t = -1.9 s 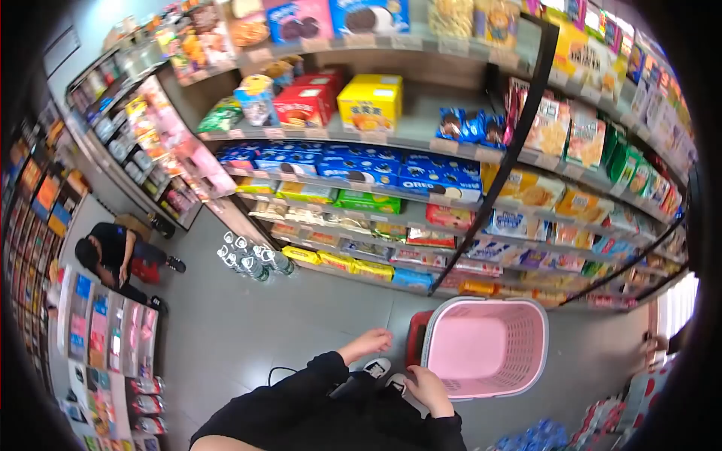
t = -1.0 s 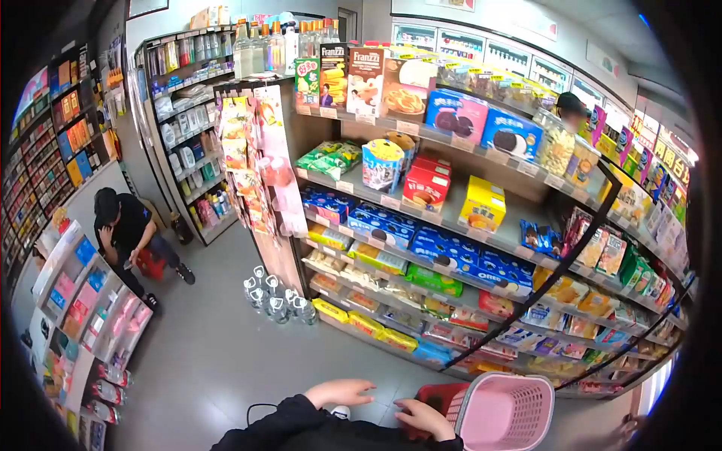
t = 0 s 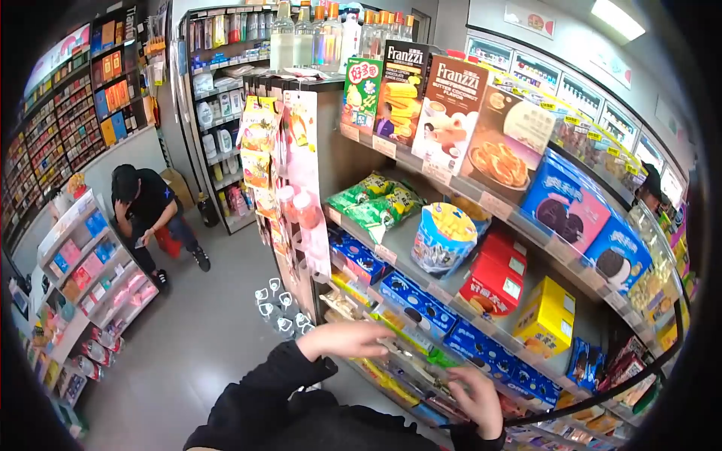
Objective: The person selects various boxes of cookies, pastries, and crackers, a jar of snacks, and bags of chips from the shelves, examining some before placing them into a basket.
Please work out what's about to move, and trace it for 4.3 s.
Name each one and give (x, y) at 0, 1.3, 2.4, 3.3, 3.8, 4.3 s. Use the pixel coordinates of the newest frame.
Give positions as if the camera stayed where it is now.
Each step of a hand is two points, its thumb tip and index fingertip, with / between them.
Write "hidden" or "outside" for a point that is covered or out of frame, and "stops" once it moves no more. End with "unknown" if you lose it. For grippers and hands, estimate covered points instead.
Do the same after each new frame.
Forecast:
green cracker box: (361, 94) (349, 84) (386, 144) (379, 325) (409, 383) (415, 370)
left hand: (386, 353)/(396, 334) (360, 118)/(338, 91) (352, 185)/(360, 143) (351, 327)/(366, 305) (385, 383)/(399, 364) (395, 365)/(405, 350)
right hand: (451, 387)/(453, 373) (349, 63)/(354, 58) (368, 137)/(389, 104) (372, 346)/(391, 328) (408, 400)/(424, 383) (415, 385)/(427, 373)

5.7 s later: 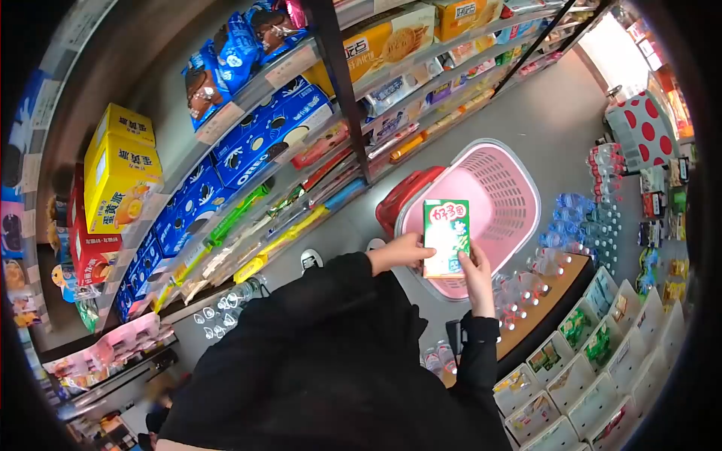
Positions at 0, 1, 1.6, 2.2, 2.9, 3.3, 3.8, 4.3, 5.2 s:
green cracker box: (446, 238) (427, 238) hidden hidden hidden hidden (426, 232) stops
black Franzzi lemon cookie box: hidden hidden hidden hidden hidden hidden (59, 356) (313, 267) (447, 234)
left hand: (437, 252)/(432, 248) (378, 258)/(381, 253) (106, 354)/(100, 325) unknown
right hand: (459, 255)/(465, 239) (454, 228)/(454, 220) (162, 296)/(135, 259) unknown

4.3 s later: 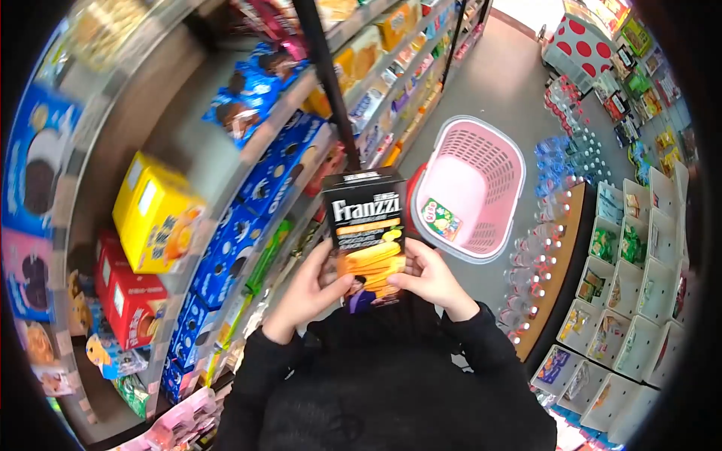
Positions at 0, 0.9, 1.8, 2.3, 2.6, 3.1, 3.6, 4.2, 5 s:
black Franzzi lemon cookie box: (368, 239) (455, 212) (444, 219) hidden hidden hidden hidden hidden (446, 218)
left hand: (351, 279)/(343, 239) (440, 209)/(440, 213) (404, 227)/(405, 220) (271, 348)/(269, 317) (144, 435)/(126, 416) unknown
right hand: (389, 279)/(387, 240) (472, 214)/(468, 206) (454, 208)/(450, 200) (305, 317)/(273, 293) (168, 396)/(141, 382) unknown

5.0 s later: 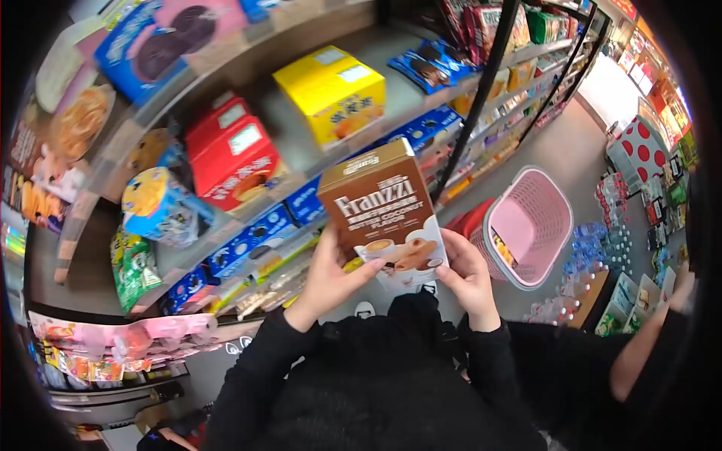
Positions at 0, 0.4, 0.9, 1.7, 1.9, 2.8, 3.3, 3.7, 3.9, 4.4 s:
brown Franzzi butter coconut box: (384, 216) (475, 202) (480, 210) (501, 249) (501, 252) hidden hidden hidden hidden hidden
abalone-shaped pastry box: (74, 99) (74, 99) (74, 99) (74, 99) (74, 99) (74, 99) (68, 101) (71, 103) (57, 121) (73, 190)
left hand: (380, 264)/(352, 210) (471, 229)/(448, 198) (476, 222)/(461, 215) (480, 249)/(477, 245) (463, 248)/(461, 243) (140, 262)/(123, 233) (64, 163)/(43, 158) (60, 156)/(40, 153) (56, 170)/(30, 169) (95, 285)/(49, 254)
right hand: (435, 273)/(435, 235) (501, 238)/(499, 212) (501, 227)/(497, 217) (514, 256)/(511, 247) (506, 251)/(507, 248) (256, 137)/(231, 93) (74, 115)/(47, 85) unknown

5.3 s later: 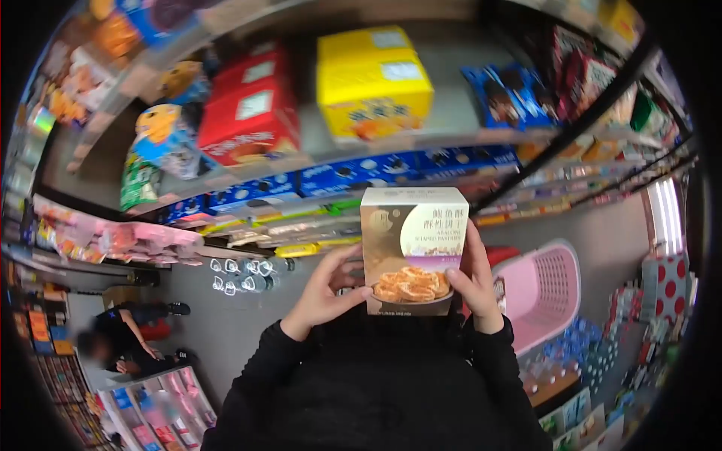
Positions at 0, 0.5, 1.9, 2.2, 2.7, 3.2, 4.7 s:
abalone-shaped pastry box: (413, 253) (498, 298) (518, 275) hidden hidden hidden (513, 288)
blue and pink Oreo box: outside outside outside outside outside outside (320, 238)
left hand: (367, 291)/(362, 244) (492, 299)/(497, 272) (472, 279)/(471, 269) (483, 214)/(491, 185) (105, 31)/(88, 12) (111, 31)/(88, 15) (265, 254)/(255, 210)
right hand: (448, 274)/(460, 215) (521, 308)/(526, 295) (541, 268)/(541, 262) (595, 216)/(597, 196) outside unknown

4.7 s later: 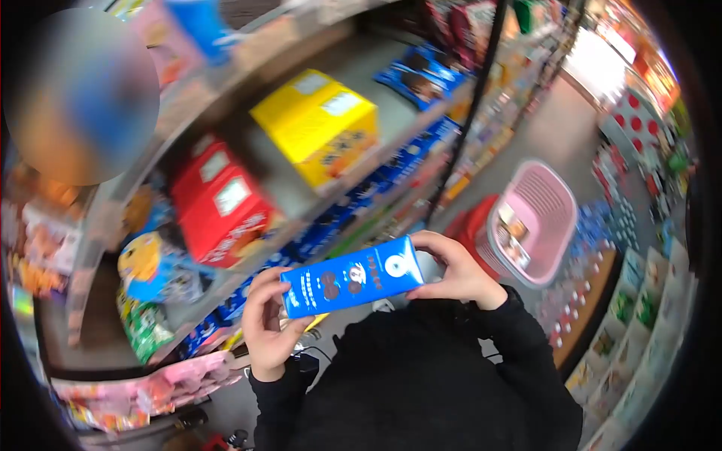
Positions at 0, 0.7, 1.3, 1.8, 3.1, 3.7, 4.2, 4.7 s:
blue and pink Oreo box: (352, 277) (526, 231) (510, 229) (511, 222) (511, 222) (511, 222) (511, 222) hidden
blue Oreo box: outside outside outside outside outside (529, 184) (537, 216) (528, 211)
left hand: (317, 319)/(287, 285) (518, 230)/(508, 215) (511, 233)/(508, 223) (502, 168)/(496, 147) unknown
right hand: (412, 295)/(404, 244) (545, 242)/(538, 241) (521, 237)/(520, 240) (555, 142)/(551, 130) outside (546, 209)/(547, 191) (542, 239)/(542, 236) (529, 234)/(528, 231)

